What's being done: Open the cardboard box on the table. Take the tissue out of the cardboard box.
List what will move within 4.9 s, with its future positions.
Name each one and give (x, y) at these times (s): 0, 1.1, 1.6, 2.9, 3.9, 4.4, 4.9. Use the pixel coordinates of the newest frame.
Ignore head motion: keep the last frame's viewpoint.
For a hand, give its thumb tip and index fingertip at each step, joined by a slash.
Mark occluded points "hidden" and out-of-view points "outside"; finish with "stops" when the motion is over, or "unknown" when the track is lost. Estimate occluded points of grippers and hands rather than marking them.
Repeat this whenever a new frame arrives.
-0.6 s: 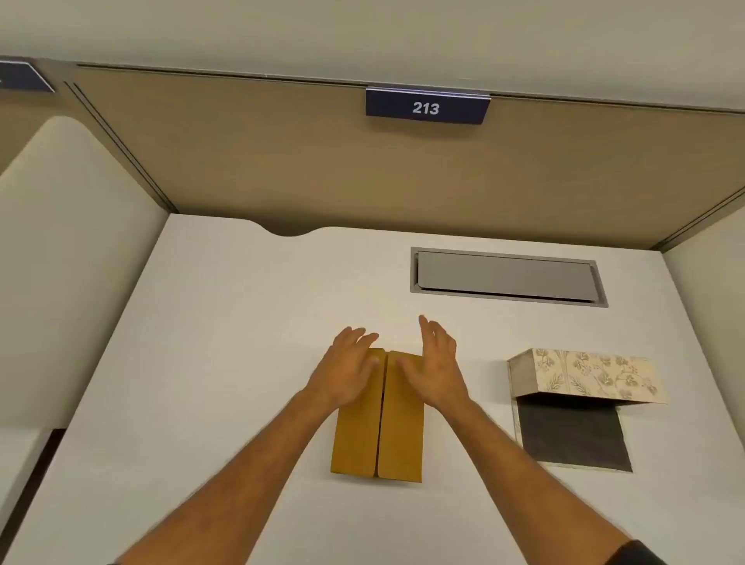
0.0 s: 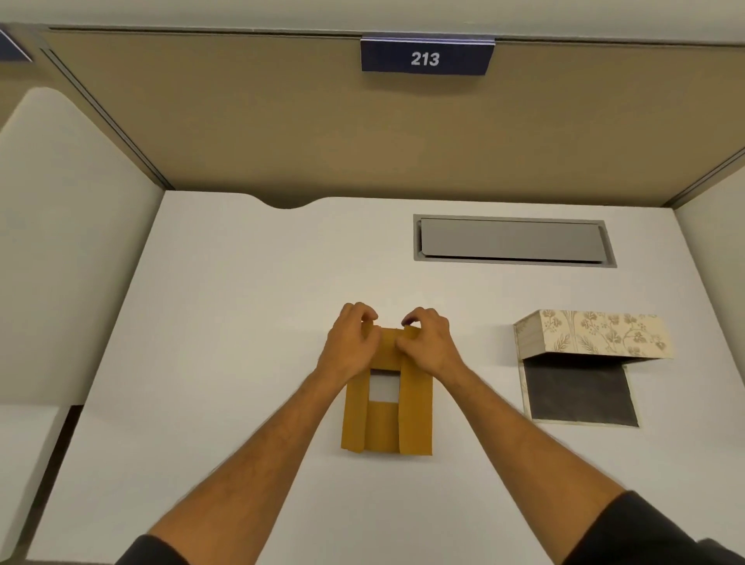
stack of white tissues: (384, 386) (384, 386) (384, 386) (390, 392) (419, 360) (637, 372) (718, 393)
left hand: (374, 326)/(377, 318) (374, 434)/(387, 394) (401, 475)/(401, 458) (392, 397)/(378, 391) (429, 382)/(402, 343) (662, 410)/(612, 353) (714, 402)/(665, 376)
right hand: (398, 338)/(401, 324) (419, 376)/(401, 334) (418, 317)/(409, 309) (381, 387)/(393, 393) (411, 350)/(428, 344) (733, 280)/(638, 278) outside

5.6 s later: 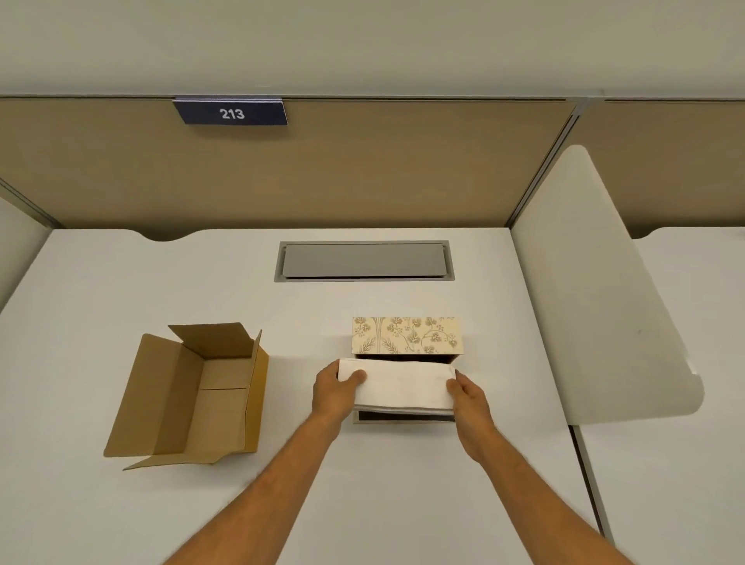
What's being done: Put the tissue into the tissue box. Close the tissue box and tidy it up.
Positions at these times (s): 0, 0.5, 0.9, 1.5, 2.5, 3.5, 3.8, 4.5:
cream floral tissue box: (406, 350) (406, 350) (406, 350) (406, 347) (409, 390) stops
left hand: (360, 373)/(358, 365) (369, 381)/(350, 363) (382, 397)/(354, 367) (353, 335)/(355, 331) (353, 425)/(356, 424) (401, 414)/(401, 375) (405, 418)/(400, 375) (404, 421)/(398, 376)
right hand: (450, 385)/(440, 369) (448, 378)/(441, 366) (442, 386)/(455, 377) (459, 338)/(459, 338) (462, 420)/(463, 425) (418, 408)/(418, 372) (410, 410)/(423, 369) (415, 406)/(419, 376)

